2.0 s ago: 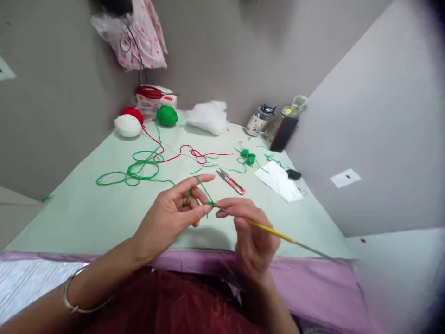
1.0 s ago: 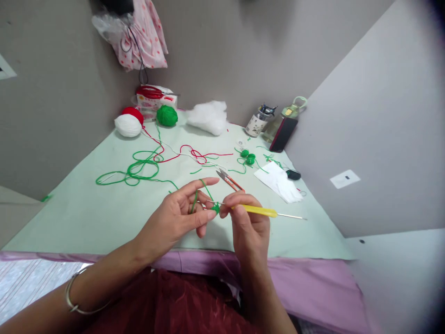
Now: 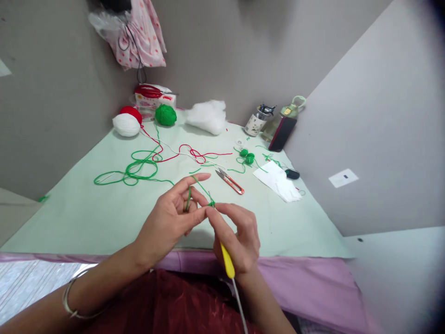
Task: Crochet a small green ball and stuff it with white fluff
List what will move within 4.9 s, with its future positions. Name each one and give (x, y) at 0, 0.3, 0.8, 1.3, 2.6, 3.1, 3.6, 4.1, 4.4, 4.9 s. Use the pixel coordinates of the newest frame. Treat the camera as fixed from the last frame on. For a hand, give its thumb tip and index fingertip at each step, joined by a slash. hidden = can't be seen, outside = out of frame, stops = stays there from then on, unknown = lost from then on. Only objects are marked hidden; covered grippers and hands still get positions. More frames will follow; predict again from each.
yellow-handled crochet hook: (228, 262) (268, 216) (262, 225) (261, 202) (245, 240) (264, 211) (265, 234) (261, 213) (245, 240) (261, 204)
left hand: (218, 209)/(211, 177) (212, 199)/(213, 182) (217, 199)/(220, 189) (217, 204)/(219, 187) (219, 204)/(216, 182) (215, 200)/(219, 188) (212, 204)/(214, 187) (217, 202)/(218, 181) (217, 200)/(221, 189) (217, 203)/(219, 188)
right hand: (216, 221)/(202, 212) (243, 207)/(229, 207) (232, 208)/(222, 203) (243, 198)/(230, 201) (221, 212)/(211, 204) (235, 201)/(227, 199) (229, 217)/(218, 212) (237, 204)/(225, 204) (223, 212)/(215, 205) (240, 199)/(229, 201)

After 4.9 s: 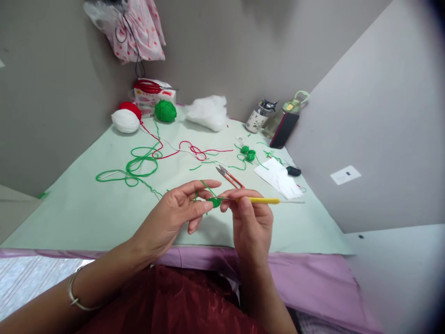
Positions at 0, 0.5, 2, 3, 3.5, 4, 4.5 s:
yellow-handled crochet hook: (263, 200) (267, 229) (261, 209) (270, 212) (267, 222) (245, 238) (261, 198)
left hand: (218, 200)/(221, 185) (215, 204)/(216, 186) (216, 199)/(216, 176) (217, 203)/(217, 183) (213, 198)/(217, 186) (219, 201)/(222, 189) (217, 201)/(220, 189)
right hand: (242, 196)/(230, 198) (231, 215)/(219, 210) (235, 200)/(226, 200) (242, 205)/(230, 204) (238, 209)/(226, 203) (224, 211)/(217, 204) (243, 195)/(230, 196)

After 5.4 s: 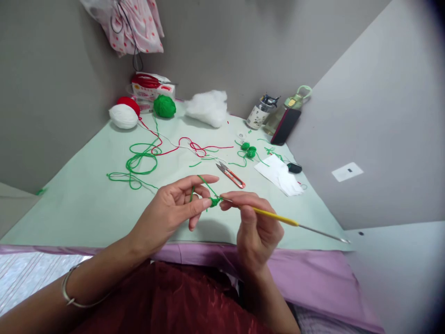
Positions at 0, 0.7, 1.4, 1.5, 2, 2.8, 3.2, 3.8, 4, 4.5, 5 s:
yellow-handled crochet hook: (274, 216) (278, 216) (260, 242) (256, 247) (264, 228) (251, 241) (242, 252) (252, 234) (252, 225) (268, 214) (256, 212)
small green crochet piece with trailing yarn: (215, 200) (215, 202) (210, 194) (209, 193) (209, 194) (208, 191) (206, 189) (204, 187) (203, 188) (204, 191) (212, 196)
left hand: (215, 199)/(219, 181) (215, 200)/(219, 183) (209, 196)/(216, 184) (205, 196)/(216, 185) (211, 196)/(208, 174) (213, 194)/(210, 175) (208, 193)/(208, 177) (202, 193)/(204, 181) (202, 191)/(202, 171) (208, 191)/(213, 176) (216, 193)/(215, 172)
right hand: (246, 204)/(234, 203) (246, 207)/(232, 206) (225, 216)/(215, 210) (225, 218)/(214, 212) (233, 210)/(220, 206) (222, 213)/(216, 207) (214, 216)/(207, 208) (222, 210)/(214, 205) (224, 205)/(216, 200) (240, 201)/(228, 200) (227, 198)/(217, 196)

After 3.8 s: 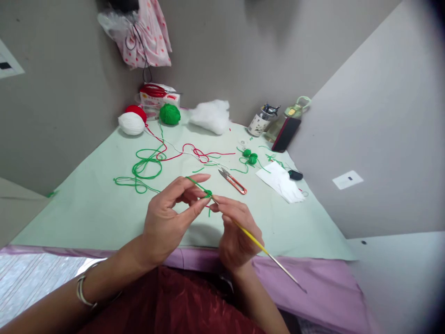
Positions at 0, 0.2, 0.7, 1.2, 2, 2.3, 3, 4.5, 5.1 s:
yellow-handled crochet hook: (254, 239) (254, 230) (269, 219) (258, 217) (266, 210) (270, 204) (276, 216) (258, 223) (263, 204)
small green crochet piece with trailing yarn: (208, 193) (207, 194) (208, 197) (216, 202) (217, 203) (216, 205) (215, 205) (217, 201) (217, 202)
left hand: (206, 198)/(208, 187) (206, 197)/(207, 178) (212, 197)/(217, 182) (220, 199)/(218, 178) (221, 202)/(216, 174) (218, 204)/(216, 176) (218, 204)/(217, 178) (221, 202)/(218, 179) (221, 200)/(222, 185)
right hand: (225, 216)/(218, 210) (227, 210)/(220, 206) (242, 207)/(231, 206) (230, 204)/(221, 202) (242, 201)/(231, 201) (249, 201)/(234, 203) (252, 208)/(237, 206) (226, 208)/(217, 203) (240, 197)/(230, 197)

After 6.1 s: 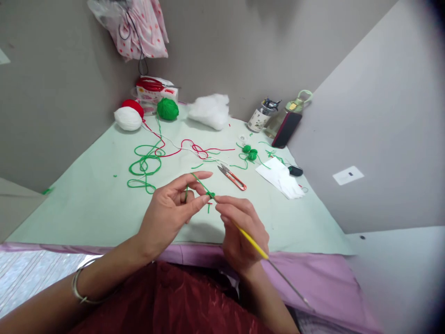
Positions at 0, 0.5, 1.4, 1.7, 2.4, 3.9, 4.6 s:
yellow-handled crochet hook: (253, 243) (263, 219) (265, 212) (267, 208) (263, 197) (261, 196) (227, 245)
small green crochet piece with trailing yarn: (211, 195) (212, 196) (210, 198) (212, 202) (215, 205) (215, 200) (216, 199)
left hand: (214, 194)/(212, 176) (215, 196)/(215, 177) (215, 195)/(217, 178) (215, 198)/(220, 183) (221, 204)/(224, 182) (219, 199)/(221, 181) (223, 203)/(221, 177)
right hand: (223, 215)/(213, 208) (235, 204)/(224, 201) (240, 202)/(230, 204) (242, 202)/(232, 205) (245, 195)/(235, 200) (242, 192)/(231, 194) (220, 210)/(213, 201)

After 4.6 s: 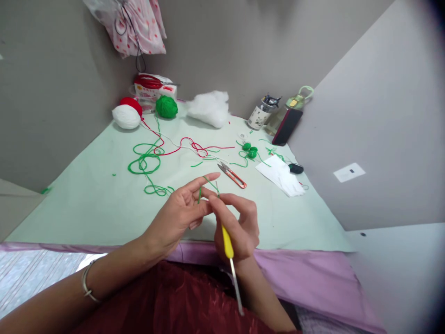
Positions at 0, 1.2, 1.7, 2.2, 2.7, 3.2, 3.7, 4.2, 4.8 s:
yellow-handled crochet hook: (227, 243) (270, 219) (273, 219) (237, 252) (268, 205) (266, 214) (261, 195) (265, 227) (248, 225)
small green crochet piece with trailing yarn: (216, 198) (212, 199) (212, 198) (214, 197) (215, 203) (211, 195) (215, 199) (209, 196) (198, 196)
left hand: (224, 201)/(221, 175) (214, 200)/(219, 183) (210, 201)/(218, 183) (219, 197)/(216, 173) (221, 203)/(224, 181) (217, 194)/(222, 182) (216, 197)/(220, 181) (211, 199)/(215, 181) (200, 197)/(202, 183)
right hand: (221, 208)/(213, 200) (237, 209)/(225, 205) (242, 208)/(229, 206) (220, 213)/(212, 206) (244, 200)/(233, 202) (235, 201)/(225, 196) (241, 193)/(230, 194) (233, 212)/(222, 206) (217, 209)/(204, 208)

